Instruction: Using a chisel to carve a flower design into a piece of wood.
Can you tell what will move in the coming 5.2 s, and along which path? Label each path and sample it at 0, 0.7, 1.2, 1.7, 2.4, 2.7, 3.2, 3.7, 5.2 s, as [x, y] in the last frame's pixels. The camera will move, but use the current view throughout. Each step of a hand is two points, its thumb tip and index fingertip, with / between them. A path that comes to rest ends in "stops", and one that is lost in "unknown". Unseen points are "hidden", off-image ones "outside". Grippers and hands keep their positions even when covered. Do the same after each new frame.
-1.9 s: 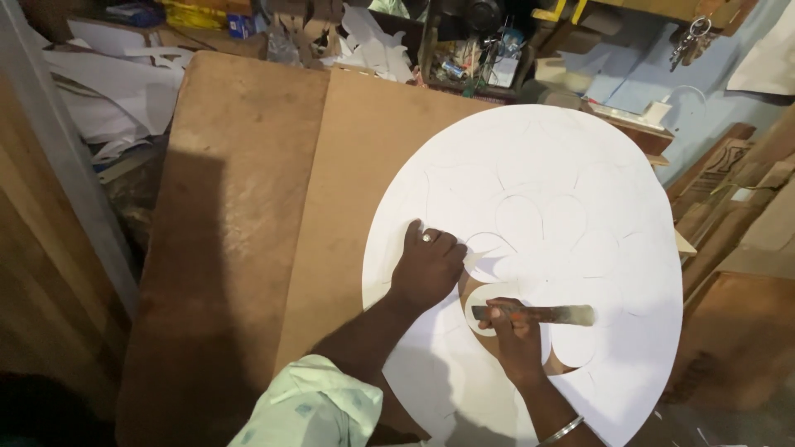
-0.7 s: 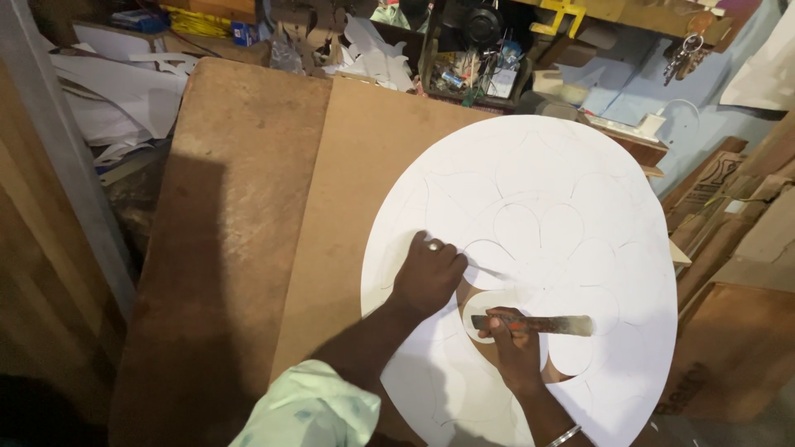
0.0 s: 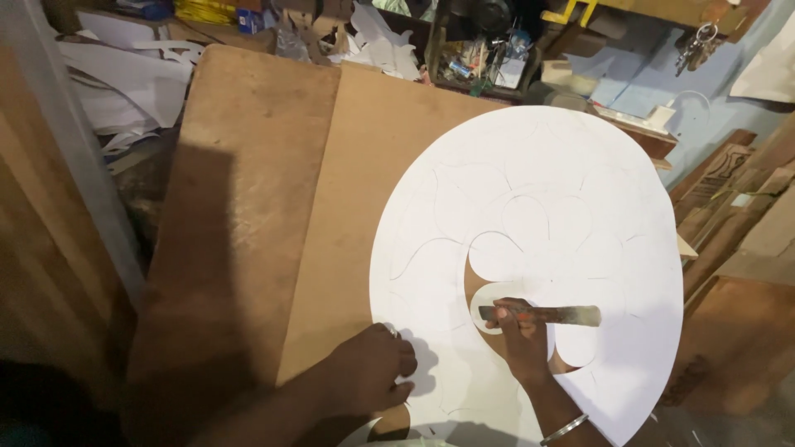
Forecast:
flat metal chisel blade: [540, 314] [565, 339] [582, 360] stops
left hand: [406, 388]/[393, 382] [416, 386]/[427, 334] stops
right hand: [500, 309]/[495, 304] [525, 323]/[524, 315] [545, 339]/[545, 325] stops

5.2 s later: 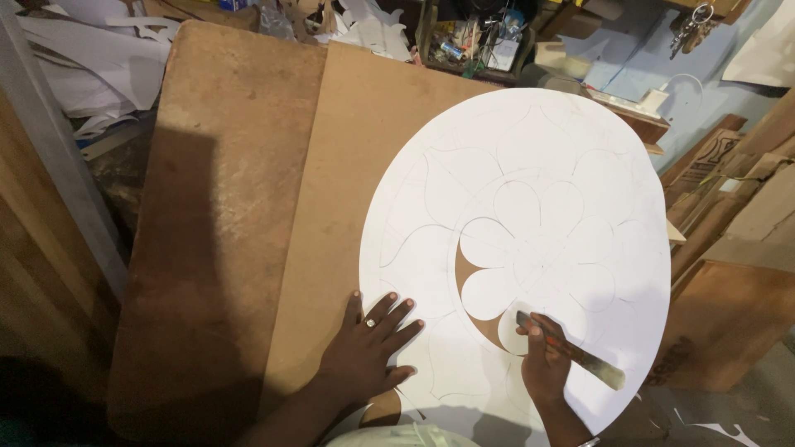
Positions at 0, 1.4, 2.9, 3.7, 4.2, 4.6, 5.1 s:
left hand: [413, 372]/[417, 321] [413, 374]/[417, 322] [413, 373]/[418, 321] [413, 373]/[418, 322] [413, 373]/[417, 323] [412, 376]/[417, 327] [411, 389]/[414, 341]

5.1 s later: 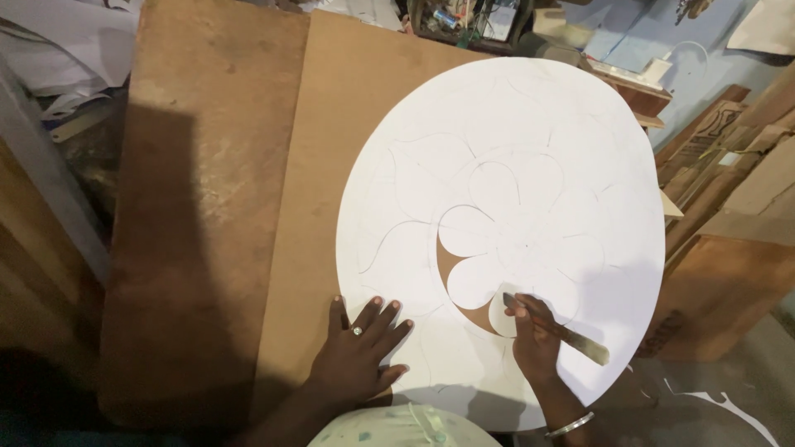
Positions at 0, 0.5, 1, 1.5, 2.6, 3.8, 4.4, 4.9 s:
flat metal chisel blade: [556, 328] [618, 339] [674, 375] [701, 366] [721, 360] [523, 186] [517, 169] [518, 171]
round white sheet with flower design: [506, 243] [500, 238] [487, 230] [494, 239] [517, 237] [499, 243] stops
left hand: [403, 369]/[406, 322] [403, 365]/[396, 319] [397, 359]/[386, 316] [395, 363]/[383, 324] [440, 276]/[427, 230] [439, 280]/[422, 242] stops
right hand: [520, 311]/[518, 297] [573, 320]/[564, 312] [634, 364]/[636, 348] [626, 361]/[651, 340] [699, 346]/[710, 343] [486, 187]/[479, 187] [477, 175]/[468, 188] [480, 175]/[471, 192]

